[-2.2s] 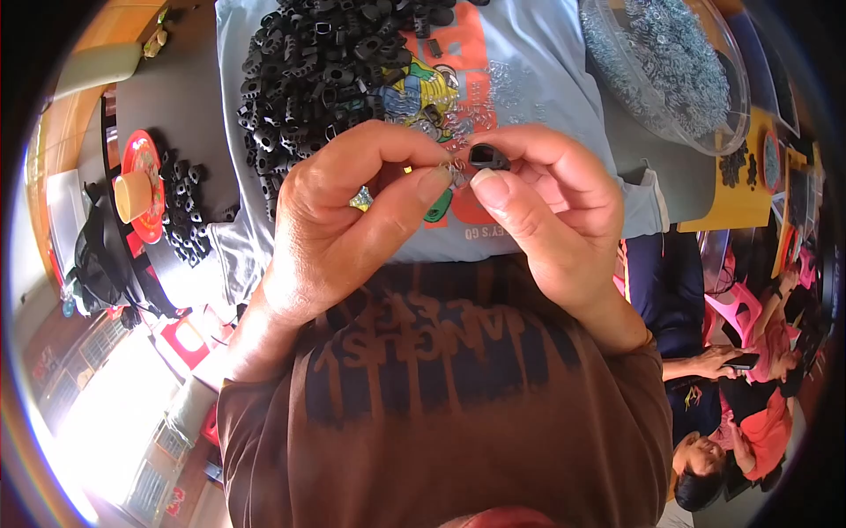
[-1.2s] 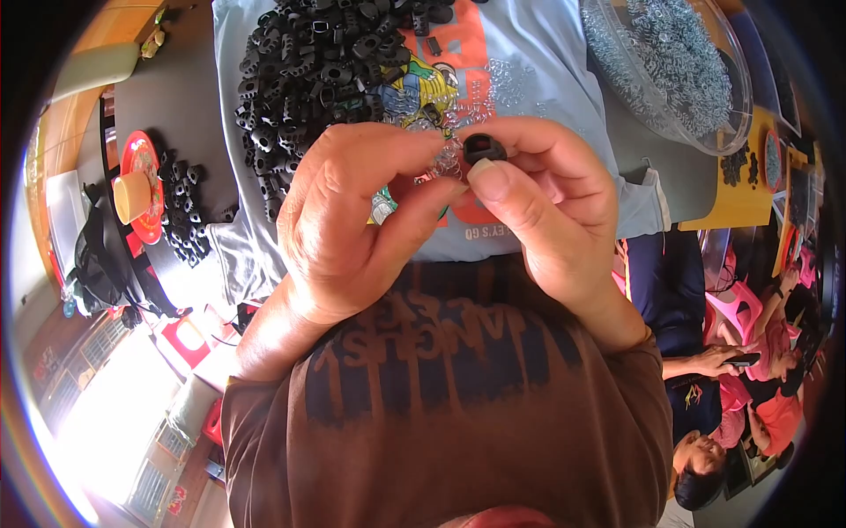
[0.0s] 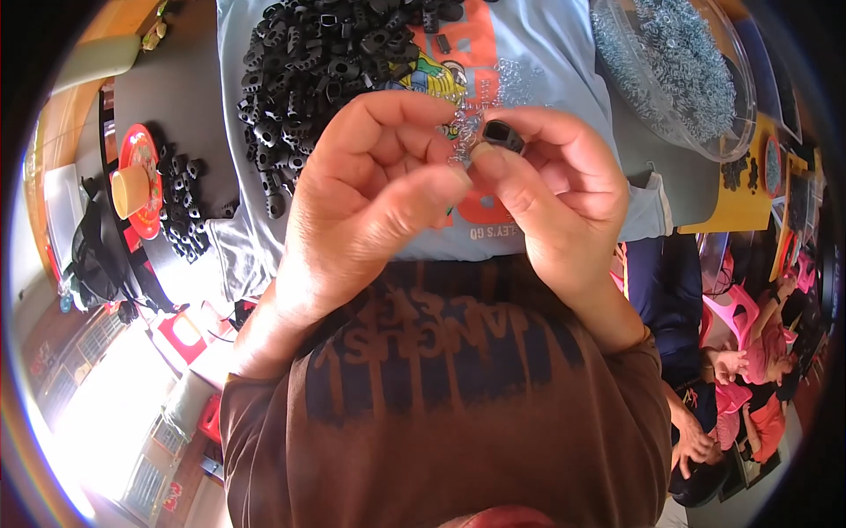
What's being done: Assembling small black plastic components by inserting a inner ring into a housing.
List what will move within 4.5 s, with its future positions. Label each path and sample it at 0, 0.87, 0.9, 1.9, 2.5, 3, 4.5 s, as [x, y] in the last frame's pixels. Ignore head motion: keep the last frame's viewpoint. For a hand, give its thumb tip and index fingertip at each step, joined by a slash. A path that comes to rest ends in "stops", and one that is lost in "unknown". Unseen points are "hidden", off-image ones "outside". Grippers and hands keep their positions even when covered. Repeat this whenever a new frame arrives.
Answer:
black plastic housing: [502, 136] [497, 138] [496, 139] [465, 179] [458, 218] [489, 200] [458, 193]
small metal spring: [461, 143] hidden hidden [442, 180] [464, 189] [481, 197] hidden
left hand: [448, 164]/[449, 119] [413, 149]/[447, 127] [414, 152]/[446, 128] [421, 176]/[437, 149] [423, 236]/[448, 189] [439, 123]/[427, 113] [416, 200]/[442, 160]
right hand: [485, 166]/[482, 114] [476, 163]/[487, 123] [477, 164]/[485, 123] [456, 214]/[450, 168] [445, 244]/[438, 204] [480, 224]/[476, 183] [452, 225]/[447, 187]

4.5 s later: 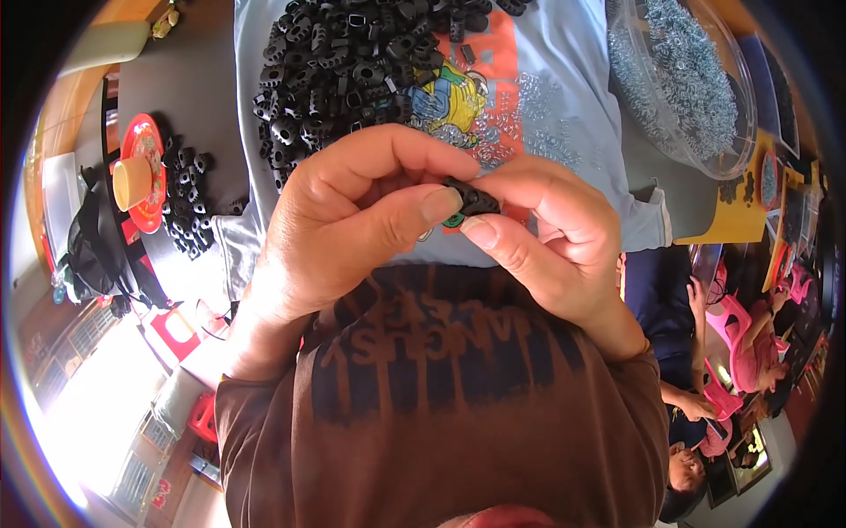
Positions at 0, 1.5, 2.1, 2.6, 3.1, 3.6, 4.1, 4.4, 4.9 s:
black plastic housing: [480, 202] [483, 239] [470, 264] [464, 278] [449, 283] [453, 289] [449, 278] [445, 282] [432, 271]
small black plastic insert: [456, 189] hidden [445, 265] [439, 272] [433, 279] [427, 286] [433, 270] hidden hidden
left hand: [441, 206]/[466, 169] [415, 233]/[456, 218] [406, 282]/[439, 236] [446, 268]/[444, 248] [423, 300]/[442, 253] [400, 292]/[423, 271] [419, 279]/[431, 260] [430, 292]/[431, 251] [433, 255]/[417, 233]
right hand: [473, 232]/[469, 196] [466, 261]/[468, 236] [463, 297]/[456, 247] [475, 301]/[443, 259] [463, 304]/[436, 274] [456, 311]/[434, 280] [444, 299]/[446, 278] [449, 304]/[443, 279] [448, 284]/[432, 264]

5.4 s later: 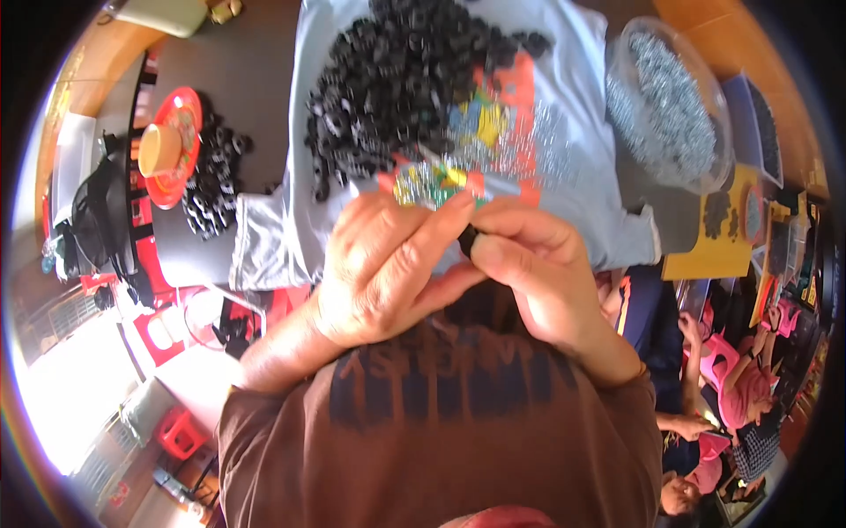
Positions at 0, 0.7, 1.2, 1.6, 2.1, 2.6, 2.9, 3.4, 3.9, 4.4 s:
left hand: [455, 255]/[460, 197] [384, 252]/[387, 229] [365, 229]/[375, 215] [363, 215]/[375, 202] [376, 217]/[383, 204] [386, 219]/[390, 206] [390, 226]/[397, 210] [384, 239]/[392, 220] [429, 98]/[463, 88] [484, 70]/[510, 65]

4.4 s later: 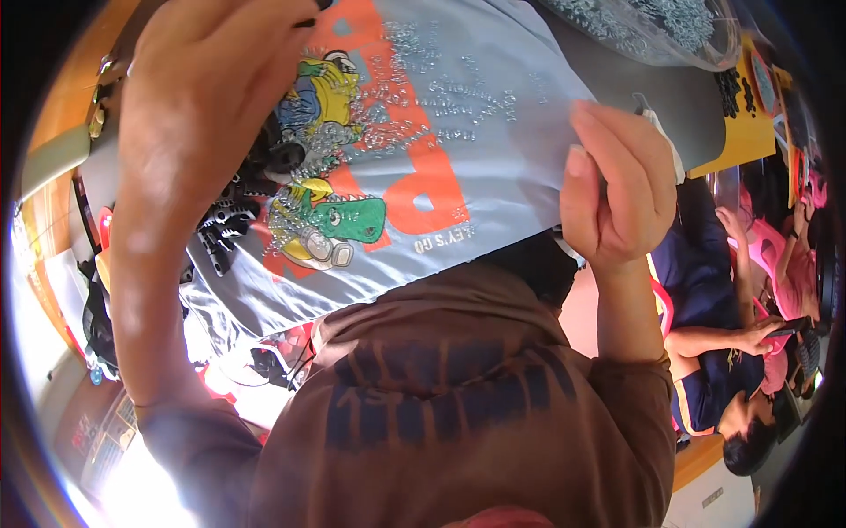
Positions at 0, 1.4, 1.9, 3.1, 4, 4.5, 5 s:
black plastic housing: hidden [294, 112] [273, 118] [602, 165] [543, 211] [493, 247] [439, 260]
small metal spring: hidden hidden hidden hidden [496, 213] [450, 254] [409, 262]
small black plastic insert: [321, 4] [313, 291] [331, 298] hidden hidden hidden hidden
left hand: [282, 34]/[307, 5] [321, 308]/[311, 281] [348, 311]/[322, 286] [512, 107]/[502, 90] [465, 229]/[474, 214] [411, 268]/[440, 244] [378, 277]/[392, 255]
right hand: [573, 143]/[575, 118] [313, 133]/[296, 103] [298, 129]/[263, 99] [628, 172]/[585, 127] [558, 233]/[541, 180] [498, 272]/[488, 228] [452, 286]/[428, 237]

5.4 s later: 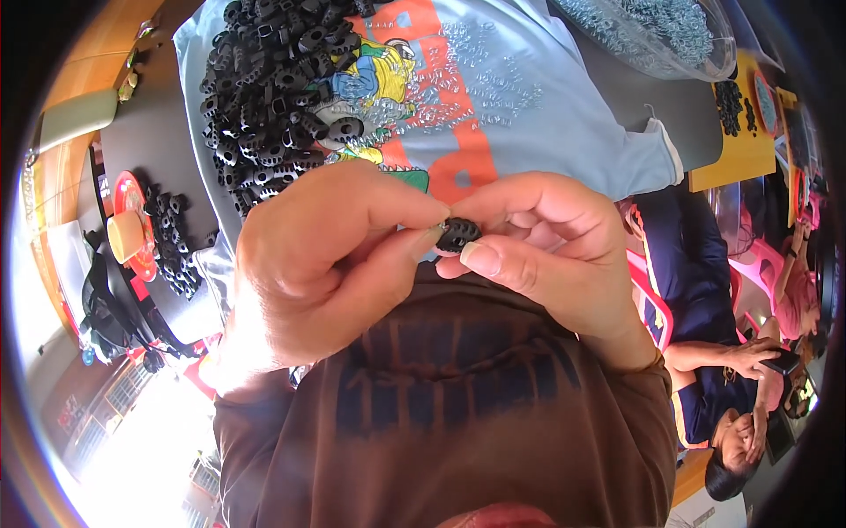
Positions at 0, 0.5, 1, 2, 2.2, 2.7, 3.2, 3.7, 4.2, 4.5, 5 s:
black plastic housing: [457, 235] [471, 212] [456, 225] [465, 225] [464, 208] [458, 207] [449, 220] [440, 235] stops
small metal spring: [443, 227] [470, 207] [448, 216] [460, 219] [459, 201] [449, 204] hidden hidden hidden hidden hidden
small black plastic insert: hidden hidden hidden [376, 190] [376, 197] [387, 202] [417, 224] [418, 234] [415, 229] [413, 226] hidden
left hand: [405, 236]/[427, 217] [392, 236]/[405, 129] [341, 179]/[376, 129] [354, 199]/[386, 153] [362, 205]/[384, 164] [378, 213]/[400, 172] [397, 241]/[404, 207] [396, 247]/[410, 221] [378, 238]/[414, 214] [388, 245]/[411, 203] [368, 236]/[413, 212]
right hand: [478, 253]/[451, 209] [472, 245]/[449, 193] [456, 266]/[441, 202] [472, 264]/[451, 209] [463, 243]/[450, 190] [458, 241]/[446, 188] [455, 248]/[436, 203] [443, 255]/[432, 227] [442, 248]/[430, 226] [448, 250]/[435, 216] [441, 252]/[424, 226]

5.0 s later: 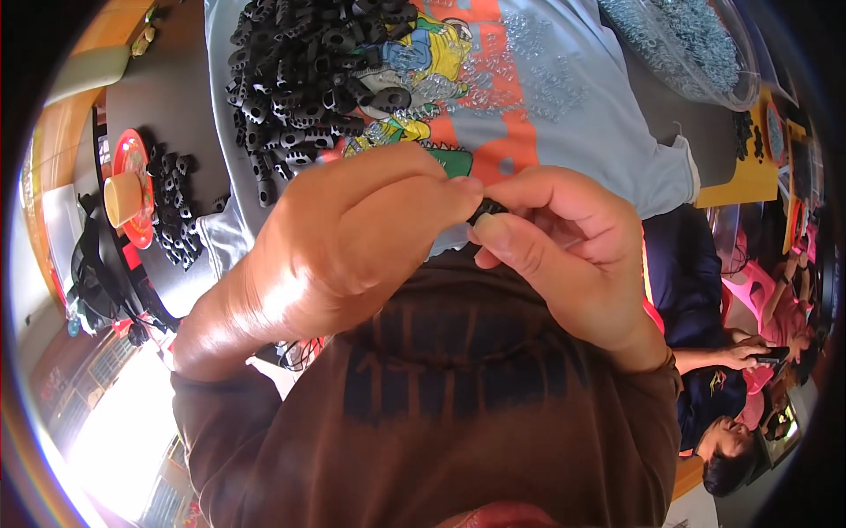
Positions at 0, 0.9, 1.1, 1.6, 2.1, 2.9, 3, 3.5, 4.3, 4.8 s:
black plastic housing: [488, 211] [489, 194] [488, 203] [478, 209] [463, 212] [468, 222] [468, 237] [467, 262] [462, 262] [449, 266]
small black plastic insert: hidden hidden hidden hidden hidden hidden [449, 232] [446, 257] hidden hidden
left hand: [406, 212]/[463, 190] [462, 205]/[473, 126] [466, 217]/[476, 141] [451, 197]/[460, 139] [449, 213]/[450, 154] [422, 233]/[465, 179] [412, 244]/[455, 204] [419, 268]/[438, 250] [432, 276]/[447, 233] [443, 259]/[448, 222]
right hand: [487, 235]/[469, 207] [518, 214]/[487, 169] [522, 223]/[491, 178] [518, 217]/[481, 188] [500, 224]/[459, 195] [463, 254]/[453, 221] [458, 268]/[453, 233] [456, 285]/[458, 254] [453, 291]/[452, 268] [468, 270]/[444, 265]

